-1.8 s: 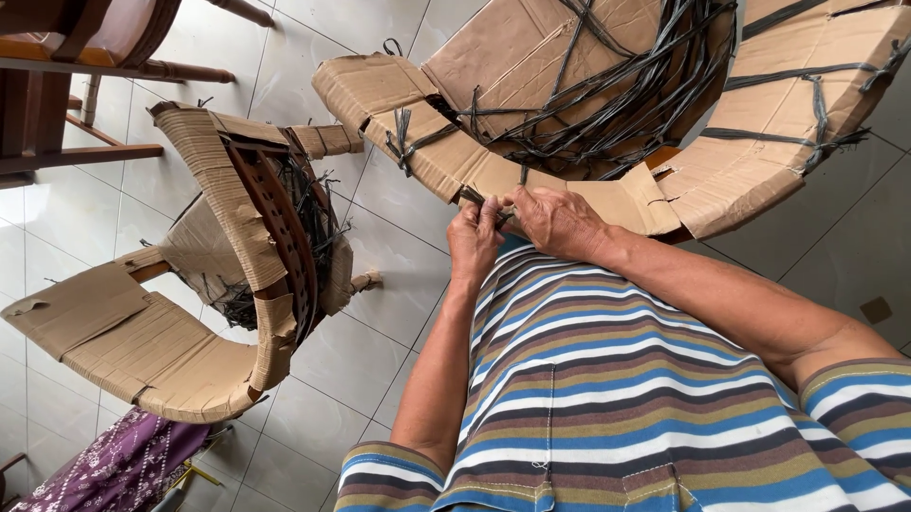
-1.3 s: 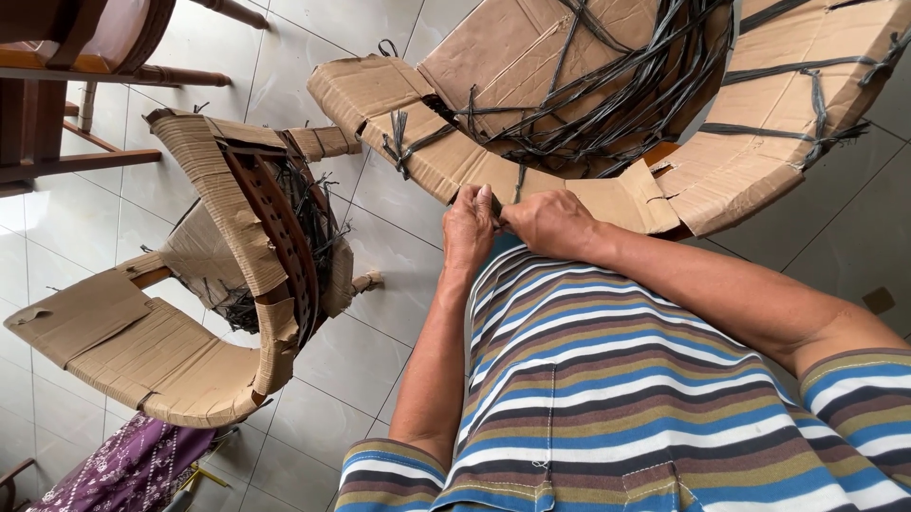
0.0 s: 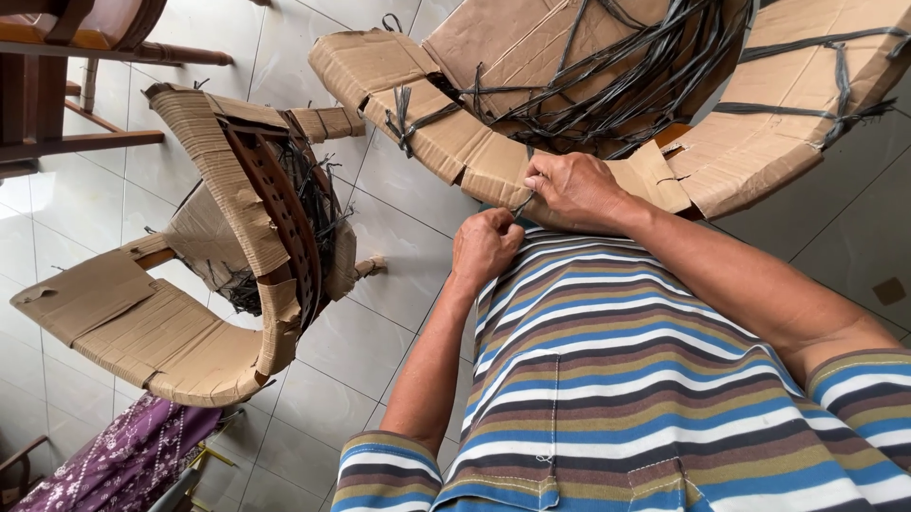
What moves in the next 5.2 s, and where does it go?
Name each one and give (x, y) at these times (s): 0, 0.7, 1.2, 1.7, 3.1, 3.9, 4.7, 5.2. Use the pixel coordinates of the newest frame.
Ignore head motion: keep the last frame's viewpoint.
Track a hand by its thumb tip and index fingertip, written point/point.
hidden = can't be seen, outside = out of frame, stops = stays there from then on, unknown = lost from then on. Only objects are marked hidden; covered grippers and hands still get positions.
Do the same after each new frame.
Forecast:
dark gray plastic twine piece: (524, 202) (522, 195) (523, 195) (521, 189) (524, 182) (513, 185) (510, 183) (507, 179)
left hand: (512, 230)/(513, 231) (510, 235)/(507, 243) (500, 237)/(502, 249) (516, 215)/(510, 214) (527, 191)/(529, 185) (505, 178)/(508, 187) (502, 180)/(507, 191) (512, 201)/(490, 173)
right hand: (531, 180)/(529, 183) (515, 158)/(515, 161) (530, 161)/(525, 163) (507, 147)/(503, 146) (520, 163)/(508, 169) (522, 178)/(523, 186) (514, 191)/(507, 183) (510, 183)/(511, 177)

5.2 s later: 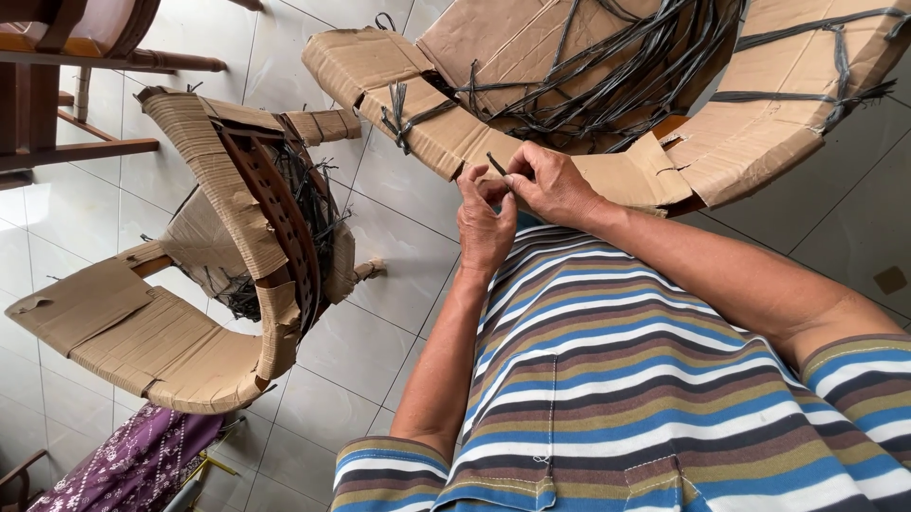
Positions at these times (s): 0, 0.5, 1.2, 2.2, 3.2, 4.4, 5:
left hand: (510, 197)/(486, 169) (503, 199)/(482, 173) (498, 193)/(499, 195) (506, 200)/(506, 209) (513, 201)/(503, 192) (515, 194)/(511, 195) (502, 139)/(493, 143)
right hand: (508, 179)/(508, 173) (507, 190)/(514, 189) (506, 184)/(512, 192) (516, 184)/(521, 183) (521, 178)/(529, 177) (544, 154)/(541, 146) (567, 180)/(568, 178)

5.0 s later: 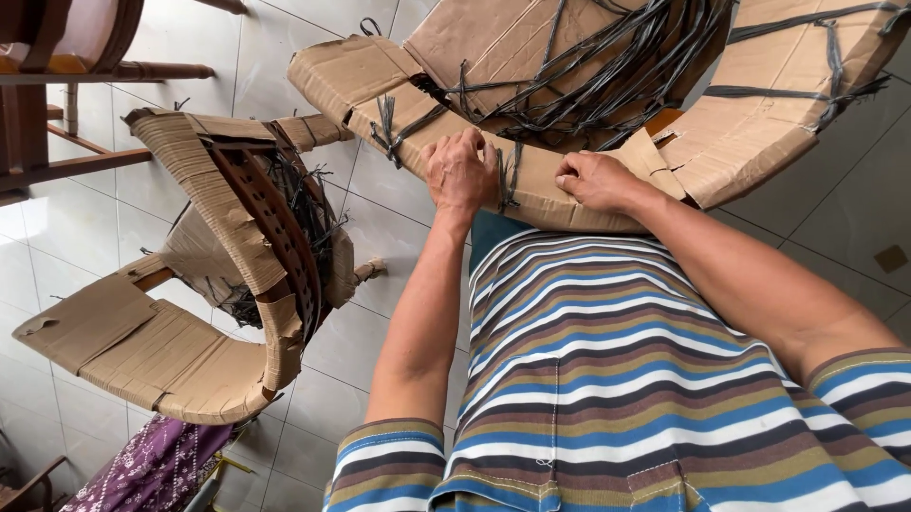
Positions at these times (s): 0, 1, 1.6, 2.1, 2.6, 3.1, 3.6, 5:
dark gray plastic twine piece: hidden hidden hidden (524, 67) (502, 198) (468, 264) (447, 275) (675, 202)
left hand: (489, 145)/(480, 150) (469, 133)/(468, 136) (460, 125)/(460, 133) (466, 129)/(464, 135) (496, 170)/(482, 150) (400, 225)/(425, 231) (279, 276)/(293, 275) (468, 219)/(498, 222)
right hand: (557, 182)/(558, 180) (555, 147)/(562, 146) (539, 116)/(526, 102) (541, 111)/(526, 92) (527, 223)/(511, 203) (481, 279)/(470, 261) (571, 265)/(574, 272) (805, 158)/(799, 189)

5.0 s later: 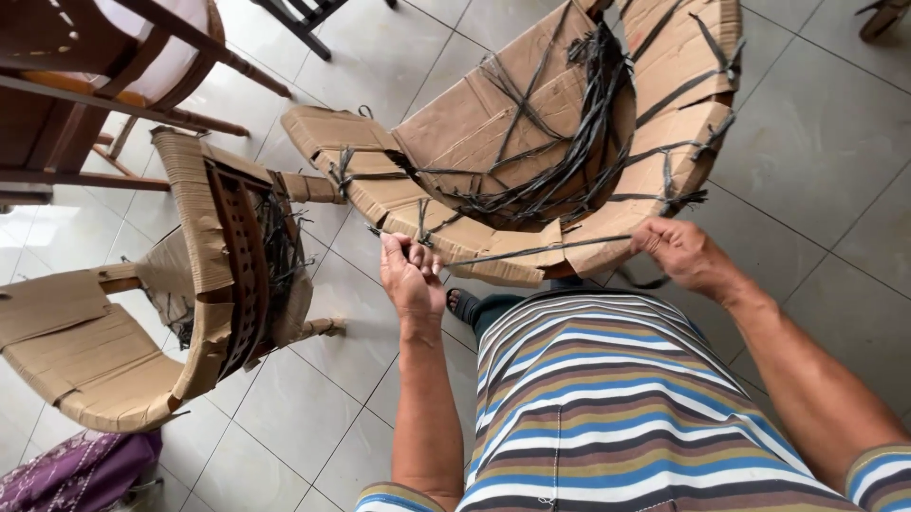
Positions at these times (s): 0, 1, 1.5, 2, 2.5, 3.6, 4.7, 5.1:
dark gray plastic twine piece: (541, 249) (537, 255) (536, 263) (530, 271) (538, 262) (568, 257) (545, 202) (545, 190)
left hand: (383, 236)/(406, 243) (513, 239)/(516, 250) (516, 259)/(515, 268) (474, 245)/(496, 254) (482, 252)/(506, 255) (555, 295)/(557, 289) (431, 260)/(424, 265) (446, 294)/(447, 297)
right hand: (634, 231)/(635, 256) (556, 262)/(548, 254) (558, 258)/(557, 272) (551, 261)/(556, 285) (568, 254)/(563, 272) (582, 226)/(580, 238) (579, 195)/(572, 200) (541, 192)/(542, 189)

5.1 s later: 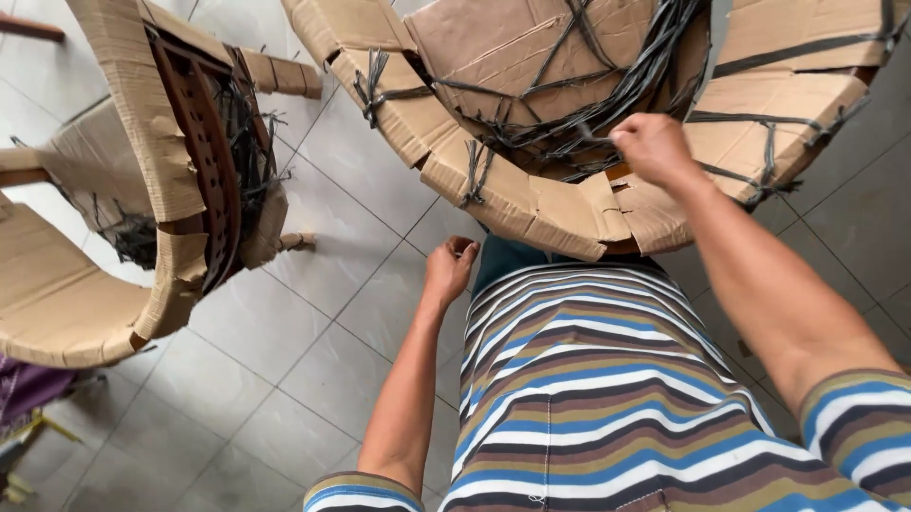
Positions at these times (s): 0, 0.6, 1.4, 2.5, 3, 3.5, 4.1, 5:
dark gray plastic twine piece: (615, 141) (618, 176) (575, 142) (559, 229) (538, 224) (539, 217) (557, 213) (527, 216)
left hand: (476, 245)/(472, 246) (511, 242)/(513, 249) (481, 240)/(480, 259) (566, 245)/(561, 223) (543, 239)/(544, 235) (526, 222)/(528, 223) (532, 222)/(535, 218) (517, 206)/(520, 227)
right hand: (611, 144)/(610, 139) (538, 158)/(538, 162) (576, 140)/(584, 154) (573, 237)/(577, 246) (555, 210)/(544, 192) (562, 194)/(558, 207) (614, 189)/(610, 178) (526, 230)/(525, 219)

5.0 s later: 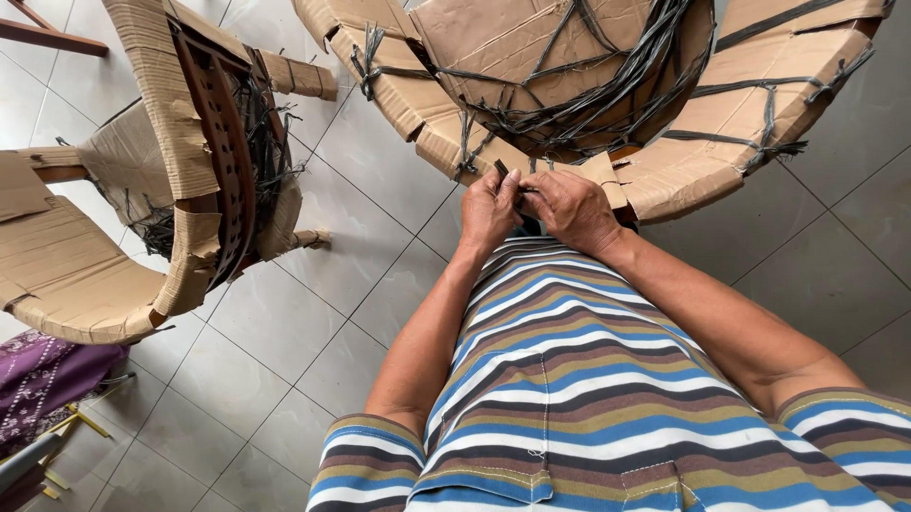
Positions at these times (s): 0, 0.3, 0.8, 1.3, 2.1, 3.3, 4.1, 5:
dark gray plastic twine piece: (524, 181) (525, 184) (522, 192) (531, 187) (530, 189) (541, 174) (527, 162) (514, 171)
left hand: (515, 172)/(519, 195) (515, 170)/(517, 192) (502, 179)/(498, 163) (534, 199)/(520, 203) (519, 224)/(519, 233) (534, 180)/(534, 174) (532, 181)/(534, 180) (523, 190)/(505, 159)
right hand: (523, 193)/(522, 182) (521, 202)/(522, 193) (529, 198)/(537, 202) (529, 191)/(529, 204) (533, 164)/(535, 164) (575, 154)/(569, 137) (530, 165)/(528, 176) (527, 171)/(522, 167)

